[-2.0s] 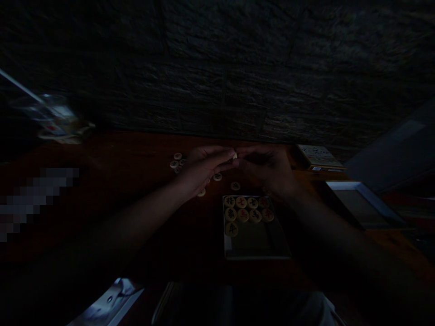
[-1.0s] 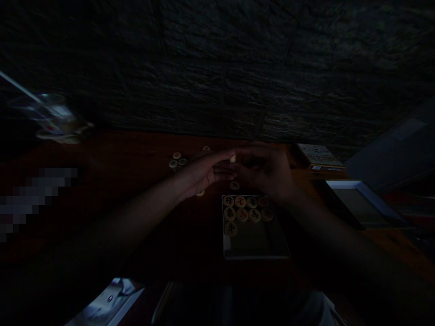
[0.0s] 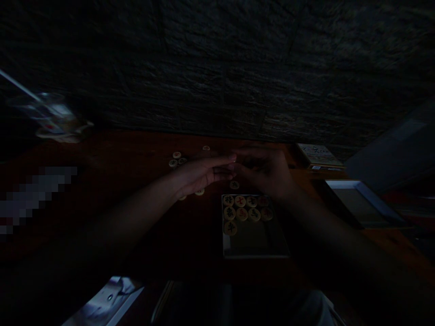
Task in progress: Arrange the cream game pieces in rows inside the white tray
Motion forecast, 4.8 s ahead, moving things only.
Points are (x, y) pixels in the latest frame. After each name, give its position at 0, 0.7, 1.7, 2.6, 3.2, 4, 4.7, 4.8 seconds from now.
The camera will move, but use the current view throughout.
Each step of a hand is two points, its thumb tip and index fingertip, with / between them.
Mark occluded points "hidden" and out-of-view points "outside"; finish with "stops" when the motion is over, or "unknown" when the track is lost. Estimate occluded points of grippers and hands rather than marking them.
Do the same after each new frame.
left hand: (235, 157)/(236, 159) (235, 156)/(237, 160) (237, 158)/(236, 159) (235, 158)/(235, 157) (238, 155)/(241, 156) (242, 164)/(240, 152) stops
right hand: (229, 168)/(228, 153) (232, 167)/(230, 151) (232, 167)/(229, 152) (231, 167)/(229, 151) (235, 164)/(230, 151) (234, 155)/(234, 160) (233, 157)/(233, 158) (234, 158)/(233, 156)

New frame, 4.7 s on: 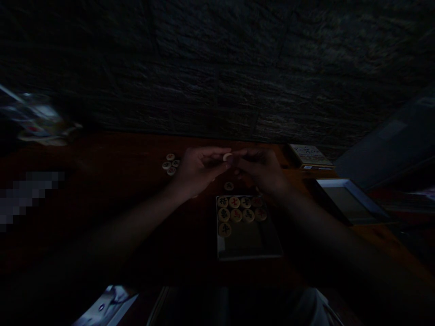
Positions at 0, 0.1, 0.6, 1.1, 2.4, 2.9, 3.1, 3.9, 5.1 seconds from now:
left hand: (236, 165)/(234, 152) (236, 163)/(234, 150) (234, 163)/(235, 152) (233, 156)/(231, 149) (233, 162)/(232, 150) (233, 156)/(229, 150) (232, 152)/(229, 153) (231, 156)/(230, 154) (230, 154)/(224, 149)
right hand: (226, 159)/(227, 159) (228, 159)/(227, 157) (227, 158)/(227, 160) (228, 159)/(226, 159) (228, 158)/(228, 155) (227, 165)/(227, 154) (228, 165)/(227, 153) (223, 171)/(221, 156) (232, 158)/(228, 152)

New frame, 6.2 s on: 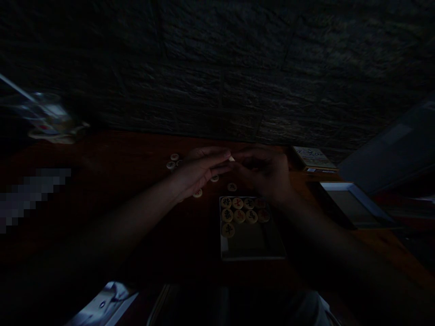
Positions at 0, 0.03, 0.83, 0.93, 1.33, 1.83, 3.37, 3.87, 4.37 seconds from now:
round cream game piece: (231, 158) (231, 159) (232, 159) (233, 161) (233, 206) hidden (229, 230) stops
left hand: (230, 153)/(231, 152) (230, 154)/(232, 151) (231, 161)/(230, 151) (230, 157)/(230, 152) (226, 149)/(228, 153) (227, 152)/(229, 157) (187, 123)/(193, 126) (149, 89)/(163, 97) (238, 61)/(248, 83)
right hand: (232, 164)/(232, 156) (231, 165)/(231, 156) (234, 168)/(228, 157) (234, 167)/(229, 156) (246, 227)/(229, 215) (247, 241)/(221, 237) (243, 160)/(239, 159) (243, 154)/(239, 157) (251, 143)/(252, 161)

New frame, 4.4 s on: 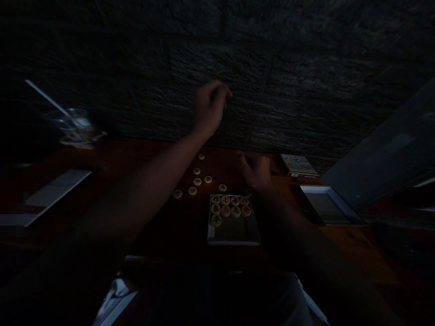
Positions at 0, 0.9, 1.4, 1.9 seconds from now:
left hand: (227, 90)/(236, 105) (180, 149)/(186, 151) (183, 158)/(186, 159) (184, 169)/(185, 165)

